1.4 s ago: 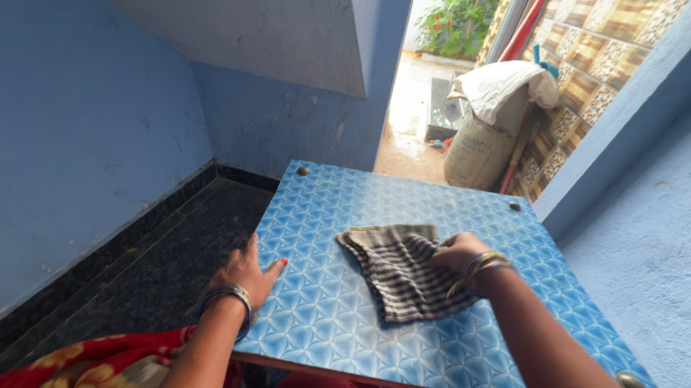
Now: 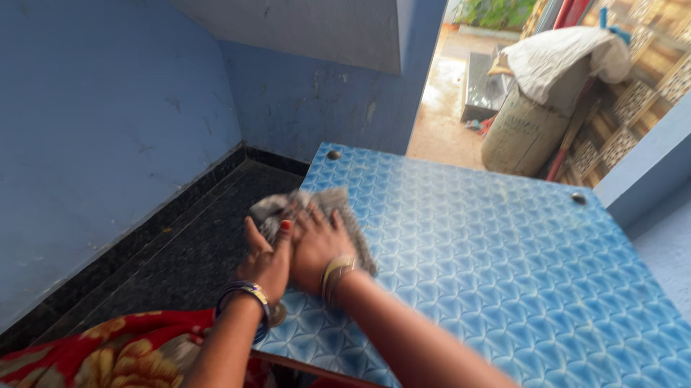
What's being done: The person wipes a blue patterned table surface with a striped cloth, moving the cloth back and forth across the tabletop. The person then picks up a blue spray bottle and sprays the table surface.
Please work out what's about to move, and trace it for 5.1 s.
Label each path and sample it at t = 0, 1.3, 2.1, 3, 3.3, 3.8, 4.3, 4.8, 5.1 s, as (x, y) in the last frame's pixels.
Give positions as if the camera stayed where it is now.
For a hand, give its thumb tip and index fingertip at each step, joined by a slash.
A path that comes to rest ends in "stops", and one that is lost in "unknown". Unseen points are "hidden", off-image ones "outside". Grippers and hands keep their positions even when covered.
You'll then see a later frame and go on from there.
striped checkered cloth: (313, 228) (356, 312) (600, 354) (388, 209) (399, 188) (335, 167) stops
left hand: (286, 221)/(245, 218) (287, 228)/(261, 237) (282, 225)/(264, 241) (308, 197)/(286, 173) (311, 186)/(275, 175) (304, 189)/(279, 174) (309, 180)/(264, 166) stops
right hand: (282, 244)/(287, 212) (315, 331)/(323, 273) (529, 337)/(550, 301) (358, 211)/(367, 184) (368, 188)/(378, 166) (306, 160)/(316, 144) (307, 178)/(308, 161) (302, 174)/(302, 159) (303, 161)/(311, 145)

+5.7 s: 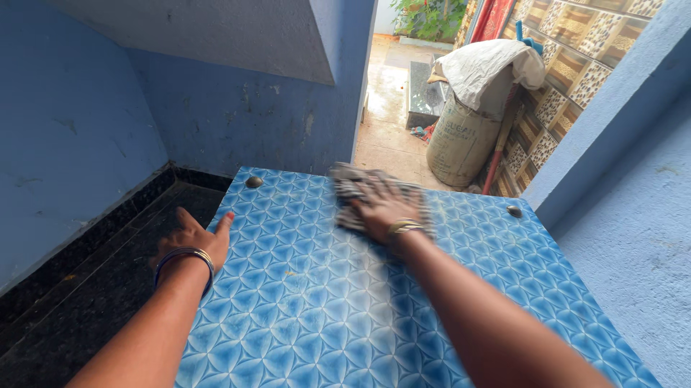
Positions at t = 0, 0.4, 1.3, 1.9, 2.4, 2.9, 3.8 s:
striped checkered cloth: (380, 203) (489, 231) (422, 266) (473, 295) (249, 318) (208, 327) (493, 280)
left hand: (228, 214)/(183, 217) (233, 214)/(196, 229) (250, 312)/(192, 271) (232, 326)/(188, 295) (176, 300)/(156, 300) (142, 281)/(92, 290) (182, 289)/(159, 296)
right hand: (356, 202)/(362, 179) (449, 227)/(471, 208) (390, 288)/(400, 267) (430, 290)/(449, 254) (202, 339)/(215, 285) (166, 350)/(172, 321) (455, 276)/(470, 246)

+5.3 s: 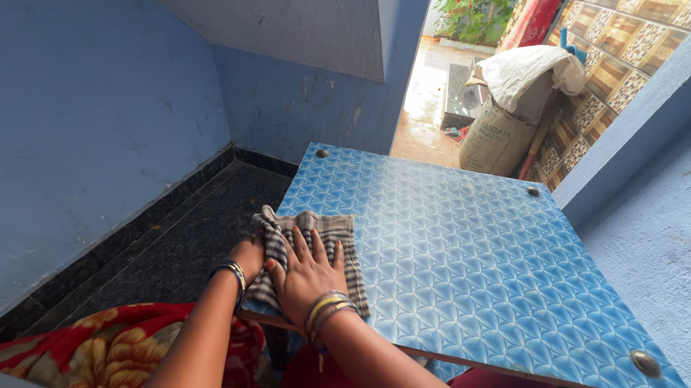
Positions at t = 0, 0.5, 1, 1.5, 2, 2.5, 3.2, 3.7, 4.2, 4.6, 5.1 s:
striped checkered cloth: (308, 262) (308, 268) (312, 257) (320, 287) (292, 279) (322, 283) (542, 307) (613, 325) (544, 266) (385, 257) (357, 229)
left hand: (260, 231)/(259, 243) (262, 236)/(262, 238) (257, 241)/(257, 242) (263, 236)/(275, 252) (232, 226)/(271, 248) (232, 221)/(257, 241) (376, 278)/(345, 243) (385, 277)/(354, 241) (328, 251)/(296, 218) (312, 229)/(282, 215) (322, 232)/(281, 202)
right hand: (270, 263)/(286, 232) (270, 271)/(281, 242) (276, 262)/(282, 231) (284, 305)/(281, 264) (254, 301)/(245, 274) (283, 292)/(292, 251) (502, 303)/(511, 272) (554, 305)/(581, 285) (495, 255)/(522, 233) (345, 262)/(358, 229) (329, 231)/(333, 205)

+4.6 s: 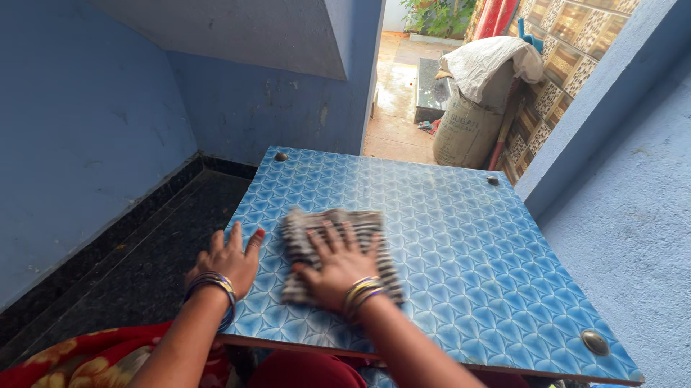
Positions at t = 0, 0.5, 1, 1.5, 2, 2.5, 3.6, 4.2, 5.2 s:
striped checkered cloth: (338, 257) (311, 230) (493, 224) (438, 251) (316, 255) (289, 216) (527, 247) (394, 234) (281, 269)
left hand: (262, 234)/(233, 222) (272, 236)/(230, 209) (272, 239)/(234, 217) (269, 240)/(234, 219) (261, 226)/(230, 228) (260, 229)/(230, 225) (259, 234)/(229, 224) (257, 227)/(230, 225) (233, 208)/(222, 218)
right hand: (295, 265)/(311, 230) (281, 235)/(286, 207) (458, 222)/(473, 202) (401, 253)/(411, 221) (274, 267)/(285, 229) (249, 226)/(259, 197) (488, 237)/(510, 219) (353, 231)/(375, 207) (239, 283)/(248, 273)

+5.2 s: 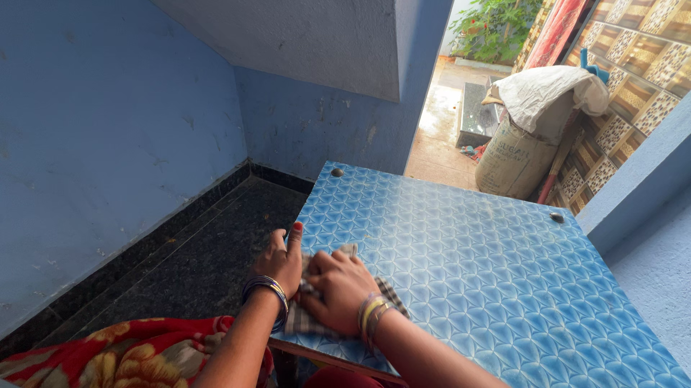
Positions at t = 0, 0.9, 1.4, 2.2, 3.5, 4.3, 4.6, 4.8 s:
striped checkered cloth: (340, 291) (348, 313) (337, 308) (335, 311) (316, 302) (335, 306) (329, 308) (324, 303)
left hand: (297, 225)/(280, 232) (294, 222)/(272, 223) (275, 216)/(270, 228) (279, 217)/(261, 225) (263, 215)/(260, 223) (271, 215)/(265, 227) (273, 215)/(278, 244) (275, 216)/(275, 231)
right hand: (301, 301)/(307, 291) (312, 330)/(316, 317) (298, 321)/(304, 308) (293, 317)/(309, 307) (282, 297)/(284, 279) (286, 322)/(304, 286) (274, 312)/(303, 280) (271, 301)/(300, 274)

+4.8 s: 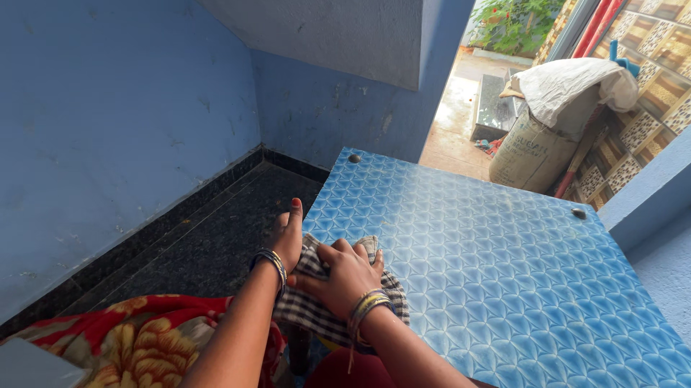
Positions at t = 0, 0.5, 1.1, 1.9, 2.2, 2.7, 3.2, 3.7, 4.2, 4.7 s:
striped checkered cloth: (340, 289) (355, 287) (357, 285) (348, 294) (331, 291) (442, 264) (557, 296) (357, 270) (421, 218) (371, 258)
left hand: (294, 200)/(292, 216) (287, 197)/(283, 212) (291, 201)/(287, 215) (251, 207)/(273, 227) (236, 218)/(272, 235) (304, 218)/(287, 227) (325, 241)/(300, 220) (294, 201)/(291, 213) (318, 240)/(287, 224) (290, 246)/(278, 261)
right hand: (289, 283)/(317, 258) (342, 296)/(319, 281) (340, 295)/(310, 274) (335, 316)/(298, 299) (294, 305)/(281, 278) (404, 265)/(400, 245) (501, 285)/(513, 264) (309, 269)/(313, 255) (388, 210)/(396, 193) (340, 252)/(339, 245)

